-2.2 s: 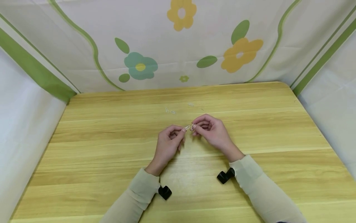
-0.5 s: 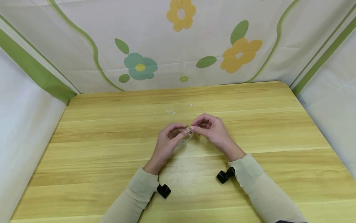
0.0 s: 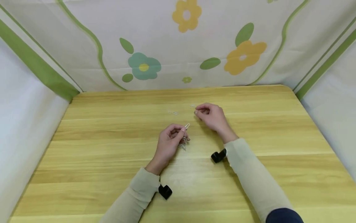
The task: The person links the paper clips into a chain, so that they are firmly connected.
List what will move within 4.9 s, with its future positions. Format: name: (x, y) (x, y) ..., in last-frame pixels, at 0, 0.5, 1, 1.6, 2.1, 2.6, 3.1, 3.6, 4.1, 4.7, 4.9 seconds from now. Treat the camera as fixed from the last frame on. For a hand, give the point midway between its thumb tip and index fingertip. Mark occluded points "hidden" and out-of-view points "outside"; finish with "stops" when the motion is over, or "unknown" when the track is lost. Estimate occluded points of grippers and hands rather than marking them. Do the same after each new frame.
white paper clip: (193, 106) (192, 107) (197, 118) (198, 120) (201, 119) (201, 120) (194, 125) (194, 124) (195, 124) (194, 126) (192, 128)
right hand: (195, 111) (193, 107) (198, 117) (198, 120) (203, 118) (202, 119) (193, 124) (192, 124) (195, 124) (194, 126) (192, 128)

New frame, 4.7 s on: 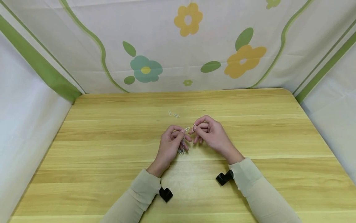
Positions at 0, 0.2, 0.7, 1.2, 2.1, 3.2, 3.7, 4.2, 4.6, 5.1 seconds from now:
white paper clip chain: (183, 144) (183, 146) (181, 144) (185, 142) (120, 130) (154, 137) stops
white paper clip: (194, 128) (192, 129) (190, 130) (190, 127) (109, 109) (185, 126) (186, 128) stops
white paper clip: (175, 115) (175, 115) (175, 115) (175, 115) (175, 117) (196, 124) (197, 126) (195, 125) (195, 126) (194, 128)
left hand: (185, 132) (187, 133) (184, 131) (189, 133) (111, 111) (185, 131) (187, 132) stops
right hand: (194, 128) (193, 129) (190, 131) (193, 126) (176, 116) (195, 123) (195, 126) stops

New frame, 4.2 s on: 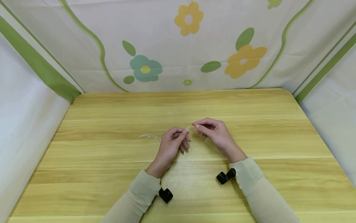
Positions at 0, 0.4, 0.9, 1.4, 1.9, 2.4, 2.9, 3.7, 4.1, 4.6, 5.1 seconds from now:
white paper clip chain: (155, 138) (155, 137) (156, 137) (157, 138) (156, 137) (148, 136) (156, 136) (161, 139) (144, 135) (148, 135) (155, 136)
white paper clip: (195, 125) (195, 126) (194, 128) (192, 130) (191, 130) (175, 126) (158, 120) (163, 128) (171, 126) (178, 128) (185, 129)
white paper clip: (170, 113) (170, 113) (170, 113) (170, 113) (170, 113) (170, 113) (170, 114) (177, 119) (186, 124) (191, 127) (198, 129)
left hand: (188, 133) (188, 133) (189, 133) (189, 136) (189, 135) (174, 128) (158, 122) (167, 126) (174, 127) (180, 129) (188, 132)
right hand: (195, 125) (196, 125) (195, 127) (193, 128) (191, 130) (187, 125) (171, 113) (179, 118) (188, 124) (193, 126) (199, 128)

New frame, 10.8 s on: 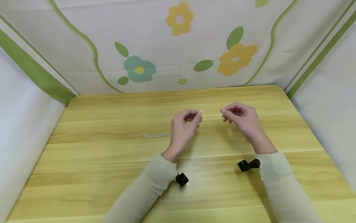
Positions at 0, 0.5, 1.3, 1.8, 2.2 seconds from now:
white paper clip chain: (166, 134) (207, 122) (168, 122) (166, 123) (169, 127)
white paper clip: (200, 111) (179, 100) (146, 118) (136, 120) (135, 119)
left hand: (202, 114) (182, 104) (146, 120) (137, 122) (136, 122)
right hand: (222, 111) (238, 115) (192, 134) (201, 137) (204, 131)

